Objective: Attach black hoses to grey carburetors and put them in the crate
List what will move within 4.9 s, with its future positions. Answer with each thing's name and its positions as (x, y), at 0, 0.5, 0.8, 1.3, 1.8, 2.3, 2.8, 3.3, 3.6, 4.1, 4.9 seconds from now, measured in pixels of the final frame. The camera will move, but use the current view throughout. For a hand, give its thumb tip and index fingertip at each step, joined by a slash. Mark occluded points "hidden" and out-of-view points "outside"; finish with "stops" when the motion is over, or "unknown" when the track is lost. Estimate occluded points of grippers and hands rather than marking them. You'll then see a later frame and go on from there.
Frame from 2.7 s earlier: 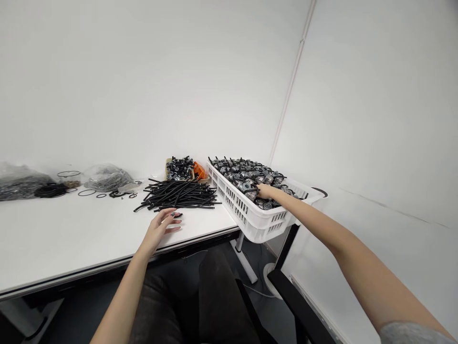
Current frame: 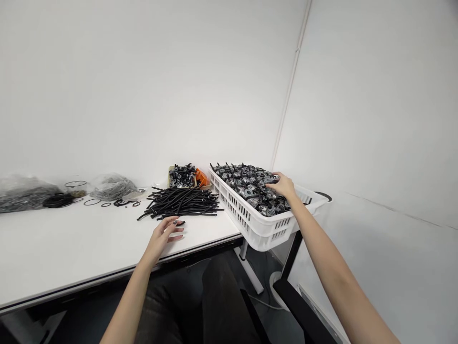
grey carburetor with black hoses: (273, 180) (262, 186) stops
right hand: (266, 184)/(272, 174) (259, 190)/(259, 182) stops

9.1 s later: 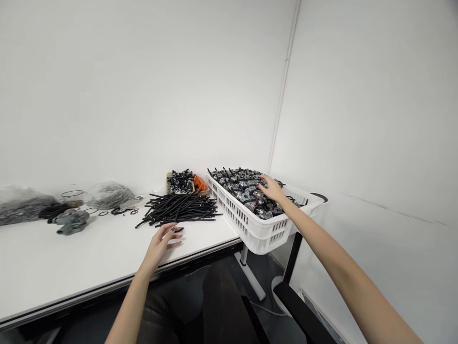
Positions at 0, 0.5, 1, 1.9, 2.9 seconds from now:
right hand: (260, 185)/(258, 176) (245, 203)/(238, 199) (196, 232)/(190, 232) (202, 226)/(198, 225) (202, 225)/(197, 225)

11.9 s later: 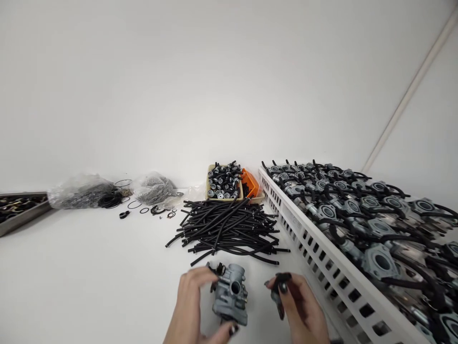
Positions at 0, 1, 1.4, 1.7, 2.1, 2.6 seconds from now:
grey carburetor: (230, 293) (258, 279) stops
carburetor cap with short black tube: (280, 287) (288, 262) (283, 267) stops
left hand: (229, 308)/(218, 280) (263, 297)/(254, 270) (259, 295)/(254, 268) stops
right hand: (282, 279)/(275, 281) (284, 268)/(284, 254) (280, 270)/(279, 259) (279, 269)/(278, 261) (281, 269)/(280, 262) (279, 270)/(279, 265)

